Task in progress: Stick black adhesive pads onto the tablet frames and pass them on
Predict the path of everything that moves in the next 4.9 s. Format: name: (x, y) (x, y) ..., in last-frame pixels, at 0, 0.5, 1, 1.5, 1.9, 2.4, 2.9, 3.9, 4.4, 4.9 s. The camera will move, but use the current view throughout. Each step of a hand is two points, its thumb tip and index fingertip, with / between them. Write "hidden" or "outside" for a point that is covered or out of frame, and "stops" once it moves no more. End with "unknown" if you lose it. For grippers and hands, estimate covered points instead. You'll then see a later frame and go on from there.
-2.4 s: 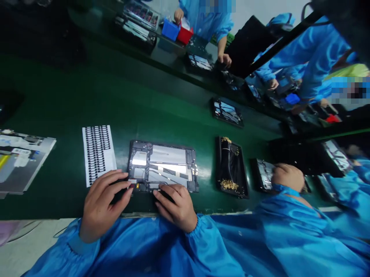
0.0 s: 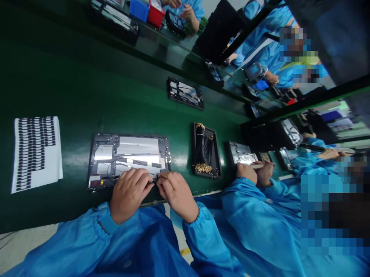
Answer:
open black tablet frame: (131, 161) (129, 160) (129, 160) (130, 161) (131, 161) (129, 116) (129, 111) (122, 121) stops
open black tablet frame: (186, 93) (186, 93) (186, 93) (186, 93) (186, 93) (186, 93) (153, 74) (122, 185) (105, 179) (105, 179)
left hand: (151, 182)/(150, 182) (152, 183)/(152, 184) (154, 181)/(153, 184) (153, 183)/(153, 184) (111, 185)/(89, 154) (112, 133)/(92, 105) (107, 132)/(102, 112) (74, 217)/(75, 227) (6, 206)/(3, 175) outside
right hand: (158, 184)/(156, 183) (159, 185)/(156, 183) (161, 183)/(158, 182) (160, 188)/(157, 179) (159, 182)/(166, 163) (162, 109)/(166, 100) (171, 86)/(174, 89) (158, 182)/(163, 171) (21, 208)/(25, 209) (14, 200)/(22, 191)

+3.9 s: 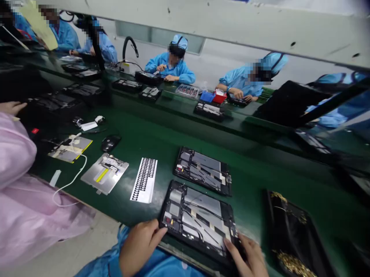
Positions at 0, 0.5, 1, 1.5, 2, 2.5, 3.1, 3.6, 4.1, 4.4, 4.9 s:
open black tablet frame: (199, 222) (193, 210) (193, 210) (193, 210) (197, 207) (197, 206) (197, 205) (198, 206) (193, 209) (195, 205) (195, 205)
left hand: (162, 229)/(158, 238) (134, 199)/(142, 181) (133, 195)/(141, 180) (142, 199)/(145, 190) (184, 231)/(186, 226) (184, 230)/(185, 225) (186, 230)/(188, 232) (185, 230)/(188, 232) (143, 193)/(147, 185) (143, 194)/(146, 179) (143, 194)/(146, 178)
right hand: (226, 241)/(230, 231) (140, 204)/(141, 205) (134, 197)/(136, 193) (203, 231)/(201, 232) (194, 238)/(190, 236) (192, 235)/(189, 234) (197, 238)/(193, 234) (195, 240)/(190, 230) (182, 240)/(178, 225) (150, 196)/(150, 196) (146, 187)/(145, 185)

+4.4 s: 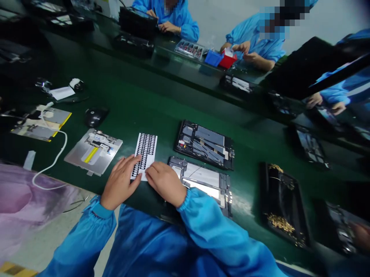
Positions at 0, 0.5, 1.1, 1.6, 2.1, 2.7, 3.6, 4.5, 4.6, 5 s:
open black tablet frame: (200, 185) (200, 185) (195, 182) (195, 181) (195, 181) (195, 181) (197, 183) (208, 183) (215, 165) (207, 136)
left hand: (140, 174)/(143, 158) (140, 173)/(142, 157) (182, 202)/(189, 197) (215, 212)/(214, 212) (216, 212)/(214, 212) (220, 212)/(217, 212) (218, 214)/(219, 210) (187, 197)/(182, 163) (192, 181)/(192, 145) (187, 147)/(184, 119)
right hand: (148, 175)/(148, 175) (142, 166)/(142, 164) (227, 221)/(223, 219) (222, 217)/(217, 215) (221, 216)/(216, 213) (229, 219)/(226, 215) (222, 225)/(222, 211) (235, 220)/(251, 205) (237, 200)/(254, 185) (223, 161)/(236, 149)

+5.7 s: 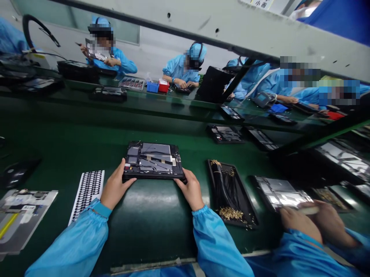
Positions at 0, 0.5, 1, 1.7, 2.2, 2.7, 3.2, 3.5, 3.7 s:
left hand: (134, 177)/(124, 158) (134, 178)/(124, 158) (135, 176)/(124, 156) (135, 176)/(124, 156) (134, 178)/(124, 158) (135, 178)/(124, 158) (112, 193)/(115, 179) (87, 214)/(92, 198) (89, 213)/(93, 197)
right hand: (177, 177)/(178, 167) (175, 178)/(178, 168) (175, 177)/(178, 166) (173, 173)/(180, 168) (173, 175)/(180, 170) (173, 175)/(180, 170) (180, 180)/(184, 172) (118, 208)/(116, 207) (99, 202)/(100, 201)

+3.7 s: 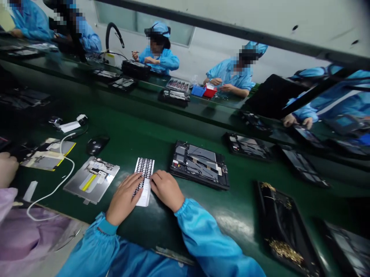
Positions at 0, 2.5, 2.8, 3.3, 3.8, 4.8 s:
open black tablet frame: (249, 146) (203, 221) (201, 217) (202, 213) (202, 213) (204, 203)
left hand: (143, 189)/(146, 177) (180, 233)/(169, 194) (181, 242)/(168, 194) (162, 217)/(160, 196) (137, 193)/(139, 174) (197, 233)/(194, 229)
right hand: (151, 183)/(151, 182) (233, 237)/(234, 233) (228, 230)/(233, 226) (209, 215)/(213, 209) (141, 186)/(140, 184) (202, 235)/(199, 234)

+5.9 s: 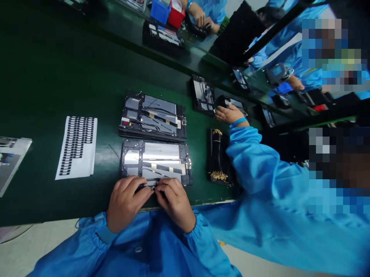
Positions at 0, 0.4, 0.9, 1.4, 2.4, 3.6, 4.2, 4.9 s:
open black tablet frame: (156, 163) (156, 163) (157, 168) (158, 164) (146, 167) stops
left hand: (149, 189)/(149, 191) (149, 190)/(150, 191) (111, 189)/(117, 181) (68, 173)/(64, 150) (151, 193)/(156, 188) (168, 194)/(169, 195) (167, 193)/(169, 195) (137, 185)/(126, 161)
right hand: (158, 191)/(155, 191) (159, 194)/(153, 190) (154, 200)/(147, 192) (77, 165)/(79, 163) (189, 191)/(187, 191) (178, 198)/(175, 194) (176, 196)/(173, 194) (170, 201)/(175, 185)

